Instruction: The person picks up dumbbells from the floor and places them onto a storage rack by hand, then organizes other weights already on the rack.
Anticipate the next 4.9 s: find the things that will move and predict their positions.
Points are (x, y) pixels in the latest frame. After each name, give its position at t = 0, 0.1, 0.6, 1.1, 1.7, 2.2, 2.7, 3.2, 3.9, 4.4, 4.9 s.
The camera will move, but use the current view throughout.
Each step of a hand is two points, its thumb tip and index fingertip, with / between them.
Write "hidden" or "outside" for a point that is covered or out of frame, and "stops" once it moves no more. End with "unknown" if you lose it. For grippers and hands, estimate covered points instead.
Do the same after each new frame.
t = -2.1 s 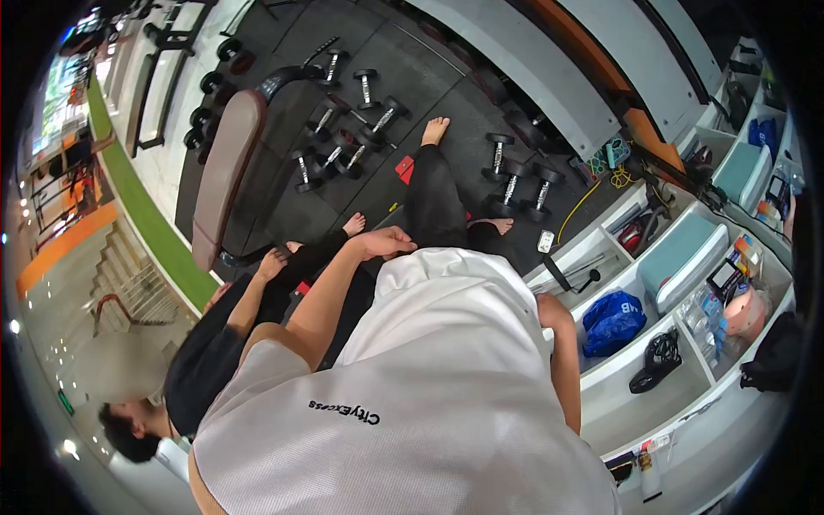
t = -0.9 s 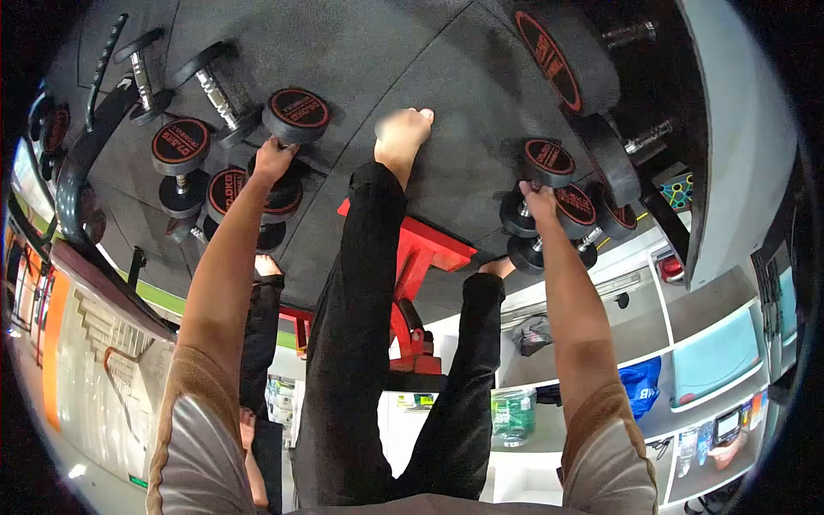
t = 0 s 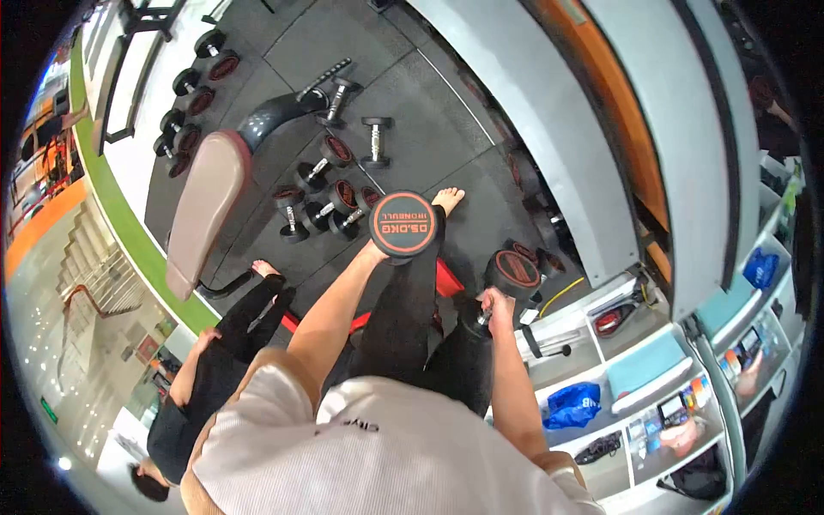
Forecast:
black 5 kg dumbbell with chrome handle: (400, 229) (392, 246) (360, 275) (377, 238) (658, 24) (648, 11) (651, 12) (647, 13) (648, 14) (633, 11) outside
black 5 kg dumbbell with chrome handle: (496, 296) (510, 313) (571, 368) (576, 361) (545, 342) (541, 336) (582, 318) (695, 123) (697, 78) stops
left hand: (414, 215)/(415, 198) (403, 235)/(402, 216) (376, 294)/(364, 284) (395, 254)/(372, 247) (683, 40)/(653, 23) (671, 19)/(645, 8) (675, 17)/(649, 11) (664, 16)/(647, 12) (667, 14)/(651, 11) (655, 18)/(640, 13) (659, 20)/(645, 15)
right hand: (488, 291)/(490, 296) (499, 307)/(502, 311) (571, 357)/(571, 364) (583, 350)/(570, 360) (591, 323)/(572, 328) (586, 320)/(565, 319) (606, 305)/(585, 305) (719, 123)/(698, 118) (719, 77)/(699, 70) (718, 77)/(701, 86) (446, 330)/(436, 326)

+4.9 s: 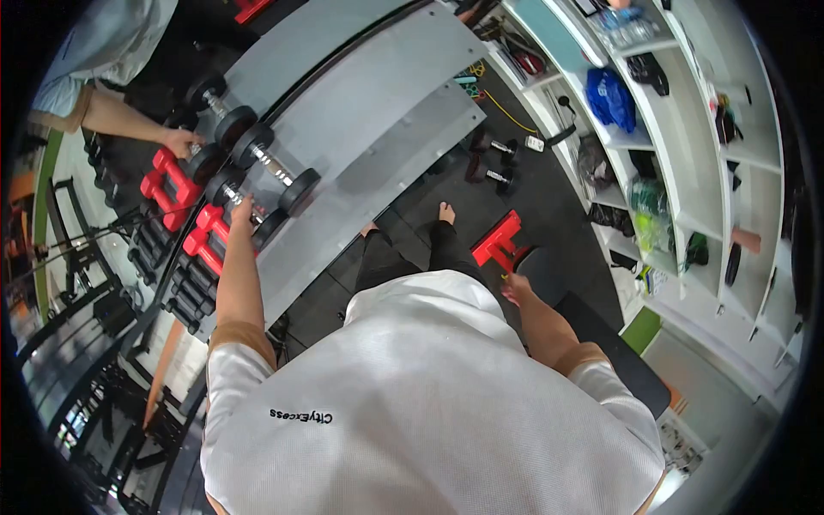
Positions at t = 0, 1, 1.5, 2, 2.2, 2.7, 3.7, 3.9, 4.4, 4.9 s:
black 2.5 kg dumbbell with chrome handle: (367, 319) (367, 319) (367, 319) (367, 319) (367, 319) (367, 319) (367, 319) (365, 317) (377, 305) (381, 344)
black 2.5 kg dumbbell with chrome handle: hidden hidden (397, 297) (397, 297) (397, 297) (397, 297) (390, 288) (370, 289) (356, 287) (362, 318)
left hand: (251, 192)/(254, 201) (463, 347)/(466, 347) (472, 374)/(476, 368) (505, 347)/(512, 344) (519, 347)/(525, 344) (522, 349)/(527, 349) (381, 319)/(381, 318) (364, 318)/(362, 323) (374, 306)/(370, 305) (377, 345)/(372, 344)
right hand: (503, 274)/(501, 280) (533, 276)/(527, 275) (538, 274)/(531, 266) (529, 271)/(521, 262) (524, 277)/(515, 268) (499, 294)/(495, 285) (386, 284)/(388, 287) (367, 285)/(369, 285) (353, 283)/(353, 280) (356, 308)/(363, 310)

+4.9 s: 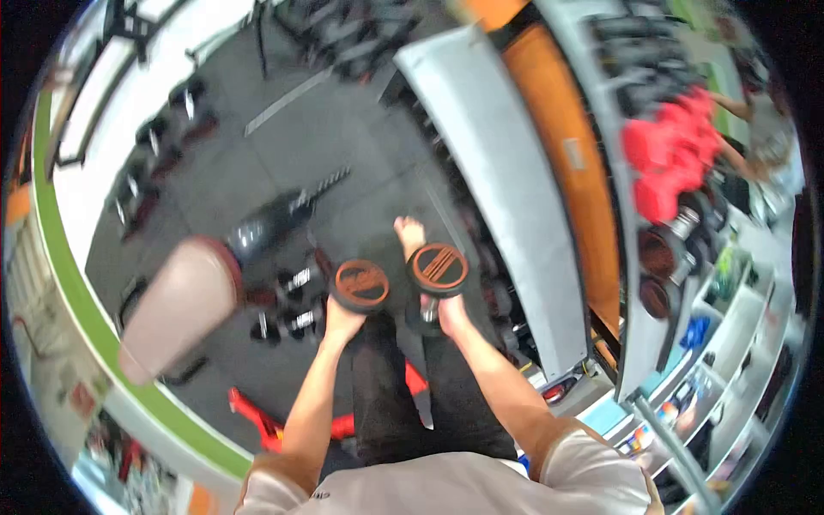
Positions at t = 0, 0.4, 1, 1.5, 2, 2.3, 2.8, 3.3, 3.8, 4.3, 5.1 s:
black 2.5 kg dumbbell with chrome handle: (355, 294) (327, 426) (489, 477) (610, 452) (641, 393) (667, 370) (661, 369) (650, 346) (647, 309) (670, 330) (669, 327)
black 2.5 kg dumbbell with chrome handle: (434, 286) (499, 453) (580, 495) outside (666, 458) (693, 456) (663, 426) (652, 416) (653, 398) (665, 357) (669, 366)
left hand: (371, 300)/(365, 284) (346, 432)/(336, 422) (531, 484)/(519, 482) (643, 465)/(636, 455) (677, 403)/(668, 394) (702, 378)/(688, 379) (685, 378)/(677, 379) (672, 353)/(664, 352) (666, 316)/(661, 301) (663, 364)/(673, 346) (691, 329)/(691, 321)
right hand: (449, 277)/(434, 279) (486, 445)/(493, 427) (573, 479)/(575, 478) (645, 495)/(641, 501) (664, 441)/(660, 444) (687, 450)/(685, 454) (665, 411)/(664, 410) (654, 405)/(650, 407) (655, 388)/(652, 387) (665, 344)/(662, 345) (669, 347)/(667, 354)

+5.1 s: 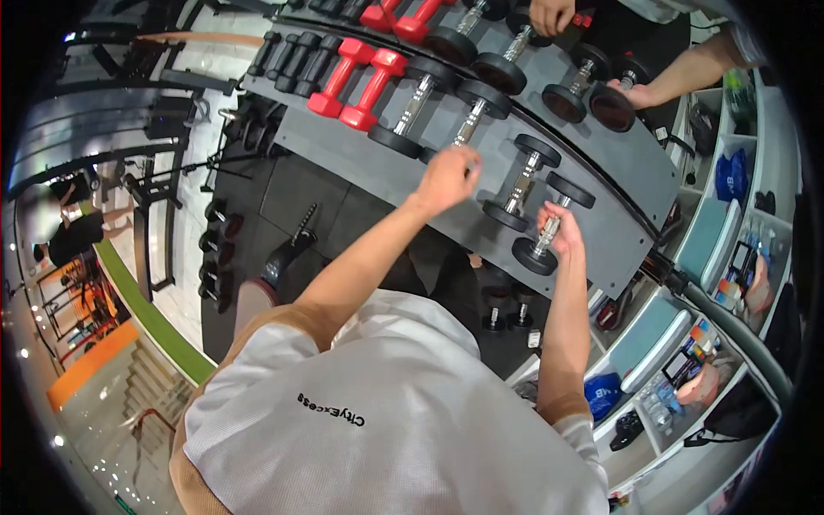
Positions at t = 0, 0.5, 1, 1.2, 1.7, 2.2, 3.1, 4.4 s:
black 5 kg dumbbell with chrome handle: (413, 107) (413, 107) (413, 107) (413, 107) (413, 107) (413, 107) (427, 115) (501, 158)
black 5 kg dumbbell with chrome handle: (467, 125) (469, 130) (469, 131) (471, 134) (518, 186) (552, 193) stops
black 2.5 kg dumbbell with chrome handle: (523, 182) (501, 171) (503, 174) (532, 220) (555, 310) (536, 335) (517, 335) (503, 329)
black 2.5 kg dumbbell with chrome handle: (551, 224) (532, 203) (515, 205) (540, 241) (555, 330) (530, 349) (504, 346) (490, 346)
left hand: (479, 171)/(477, 163) (470, 144)/(459, 142) (472, 145)/(458, 137) (474, 149)/(471, 144) (516, 199)/(515, 185) (548, 208)/(544, 199) (437, 117)/(427, 120) (393, 94)/(378, 82)
right hand: (548, 202)/(553, 211) (531, 195)/(513, 176) (507, 198)/(504, 184) (529, 240)/(528, 219) (545, 328)/(548, 316) (518, 350)/(520, 342) (492, 354)/(493, 346) (493, 335)/(491, 328)

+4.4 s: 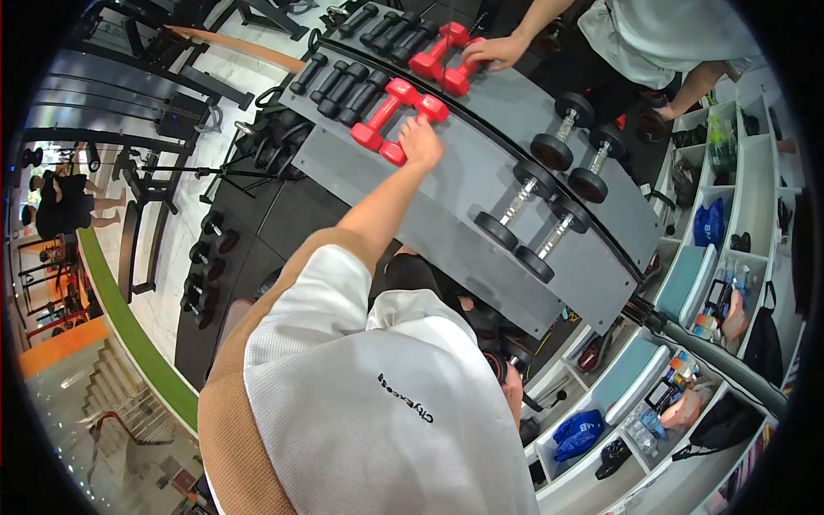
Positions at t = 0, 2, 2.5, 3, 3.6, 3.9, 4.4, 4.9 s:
black 2.5 kg dumbbell with chrome handle: (507, 358) hidden hidden (453, 357) (384, 288) (352, 221) (382, 120) (386, 116)
black 2.5 kg dumbbell with chrome handle: (496, 373) hidden hidden (434, 368) (379, 299) (384, 277) (387, 254) (399, 149)
red dumbbell: (415, 130) (484, 179) stops
red dumbbell: (384, 113) (385, 114) (438, 151) (444, 152) stops
left hand: (436, 138)/(424, 124) (396, 116)/(383, 107) (447, 151)/(435, 139) (455, 184)/(451, 164) (396, 280)/(407, 286) (367, 214)/(368, 222) (395, 116)/(390, 123) (396, 112)/(391, 121)

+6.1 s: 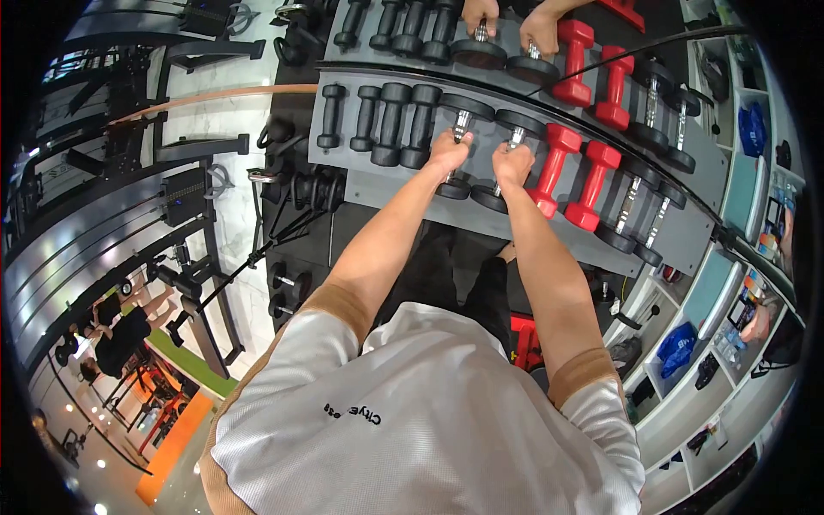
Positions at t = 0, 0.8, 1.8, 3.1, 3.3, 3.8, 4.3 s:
left hand: (469, 135)/(463, 140) (376, 116)/(361, 113) (401, 142)/(382, 124) (468, 389)/(468, 387) (478, 401)/(482, 400) (493, 414)/(498, 410) (496, 417)/(505, 407)
right hand: (506, 145)/(513, 151) (505, 163)/(514, 158) (544, 362)/(541, 361) (530, 336)/(538, 330) (523, 345)/(528, 333) (500, 360)/(498, 347) (487, 414)/(488, 407)

